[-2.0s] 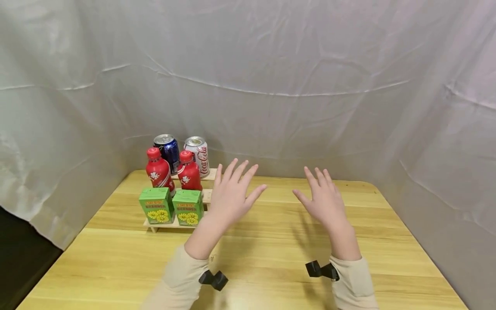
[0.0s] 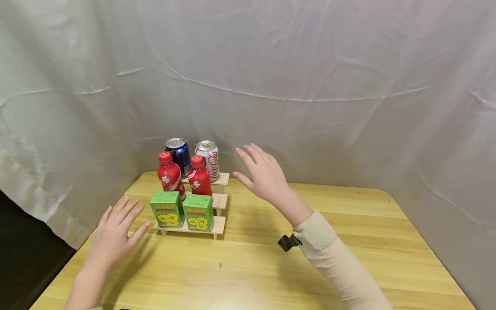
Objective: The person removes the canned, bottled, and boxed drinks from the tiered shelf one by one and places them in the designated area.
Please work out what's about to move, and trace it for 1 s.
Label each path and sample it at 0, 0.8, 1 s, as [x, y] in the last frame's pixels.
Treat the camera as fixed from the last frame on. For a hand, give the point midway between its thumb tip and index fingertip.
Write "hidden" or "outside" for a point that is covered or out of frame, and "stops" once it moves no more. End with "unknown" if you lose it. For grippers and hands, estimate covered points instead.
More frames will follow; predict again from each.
left hand: [149, 215] [161, 228] [161, 231]
right hand: [237, 161] [225, 151] [219, 150]

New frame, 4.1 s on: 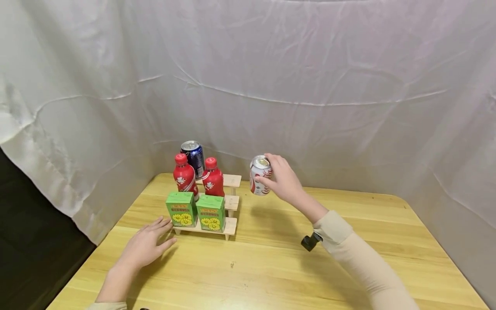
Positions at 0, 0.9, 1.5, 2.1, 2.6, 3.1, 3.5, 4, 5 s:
white Coca-Cola can: [260, 176] [302, 190] [324, 198] [339, 204] [347, 207] stops
right hand: [261, 167] [303, 182] [326, 190] [342, 194] [351, 197] [354, 197] [354, 196] [350, 190] [303, 171]

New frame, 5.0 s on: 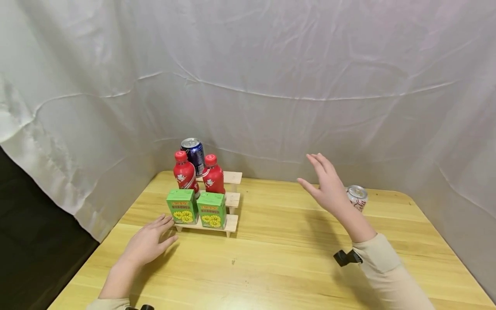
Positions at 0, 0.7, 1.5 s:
right hand: [304, 168] [260, 161] [233, 150]

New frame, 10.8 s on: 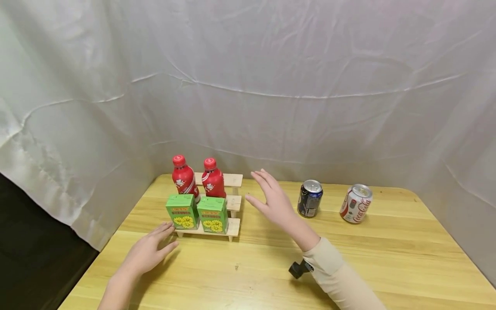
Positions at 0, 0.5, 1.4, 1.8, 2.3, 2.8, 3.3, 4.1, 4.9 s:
red drink bottle: [213, 181] [213, 181] [213, 181] [213, 181] [217, 180] [227, 180] [237, 184] [267, 199] [310, 207]
right hand: [250, 184] [227, 179] [213, 180] [212, 180] [216, 178] [225, 177] [236, 181] [265, 196] [310, 206]

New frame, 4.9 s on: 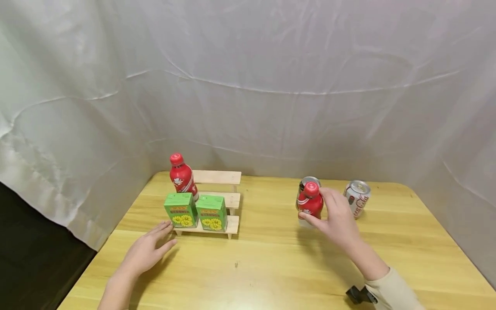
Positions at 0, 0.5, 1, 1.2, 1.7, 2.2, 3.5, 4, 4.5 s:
red drink bottle: [309, 205] [339, 211] [357, 213] [359, 214] [362, 217] [364, 219] stops
right hand: [309, 203] [339, 208] [359, 211] [361, 211] [363, 213] [366, 215] [381, 209] [358, 215] [329, 228]

